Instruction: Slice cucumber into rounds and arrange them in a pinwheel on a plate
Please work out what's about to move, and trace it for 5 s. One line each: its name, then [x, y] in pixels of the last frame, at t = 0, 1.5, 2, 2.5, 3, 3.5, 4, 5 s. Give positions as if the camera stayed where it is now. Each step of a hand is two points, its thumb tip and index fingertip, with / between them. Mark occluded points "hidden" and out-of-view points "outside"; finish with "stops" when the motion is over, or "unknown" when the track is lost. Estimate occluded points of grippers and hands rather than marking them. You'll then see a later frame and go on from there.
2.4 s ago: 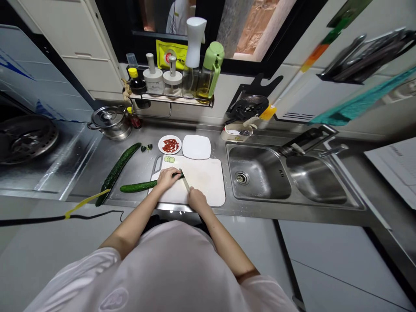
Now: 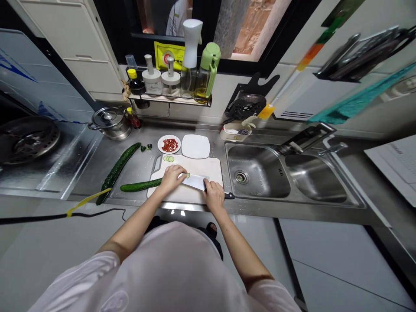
kitchen knife with black handle: [198, 183] [199, 183] [200, 178] [192, 173] [187, 175] [186, 175] [189, 175] [185, 174]
thin round cucumber slice: [188, 175] [174, 159] stops
left hand: [186, 176]/[187, 174] [174, 161]/[174, 159] [170, 168]/[170, 165] [176, 174]/[176, 172] [178, 175]/[179, 173] [180, 178]/[180, 173] [178, 176]/[178, 172] [177, 174]/[179, 170]
right hand: [205, 189]/[205, 180] [210, 194]/[209, 187] [209, 188]/[208, 185] [195, 182]/[195, 183] [191, 184]/[191, 182] stops

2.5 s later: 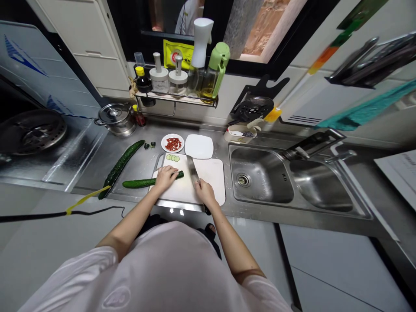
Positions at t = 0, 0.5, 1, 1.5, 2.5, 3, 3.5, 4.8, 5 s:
kitchen knife with black handle: [194, 173] [189, 175] [188, 175] [191, 175] [187, 174] [185, 173] [185, 173] [186, 181] [185, 179]
right hand: [197, 183]/[196, 183] [193, 184]/[192, 182] [192, 184]/[191, 182] [195, 185]/[194, 183] [192, 184]/[191, 183] [189, 183]/[189, 182] [188, 184]/[188, 182] [190, 192]/[189, 190] [190, 191]/[188, 189]

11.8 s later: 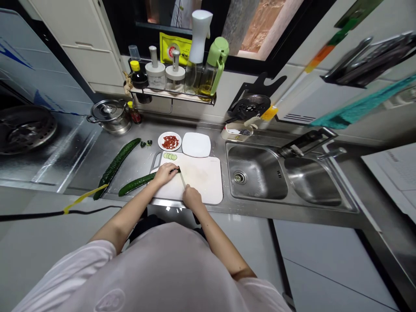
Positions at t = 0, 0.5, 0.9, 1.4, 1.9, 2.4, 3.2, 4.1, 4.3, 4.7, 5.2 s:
kitchen knife with black handle: [183, 180] [182, 178] [184, 181] [185, 184] [192, 182] [194, 182] [199, 182] [199, 181] [199, 181] [194, 176] [188, 176]
thin round cucumber slice: hidden hidden hidden hidden [181, 173] [182, 172] [176, 159] stops
right hand: [188, 192]/[186, 191] [186, 188]/[185, 187] [188, 194]/[187, 192] [191, 198]/[189, 196] [201, 191]/[202, 187] [204, 191]/[205, 180] [210, 194]/[210, 185] [209, 194]/[210, 185] [209, 190]/[209, 186] [199, 188]/[197, 188] [193, 187]/[192, 185]

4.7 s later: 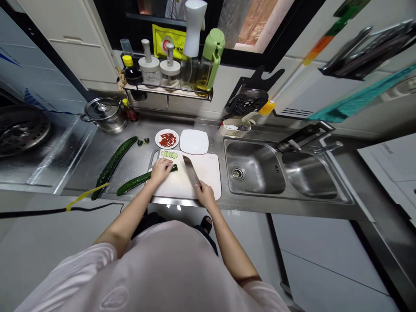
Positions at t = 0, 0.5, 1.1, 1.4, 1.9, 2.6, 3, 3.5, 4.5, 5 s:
kitchen knife with black handle: [192, 173] [186, 173] [182, 173] [181, 173] [182, 173] [182, 178] [181, 176] stops
right hand: [197, 185]/[195, 185] [191, 185]/[191, 183] [187, 184]/[186, 183] [186, 185]/[185, 183] [185, 184]/[185, 183] [188, 190]/[186, 188] [186, 187]/[185, 185] [186, 189]/[185, 187] [185, 187]/[184, 185] [185, 186]/[183, 184]

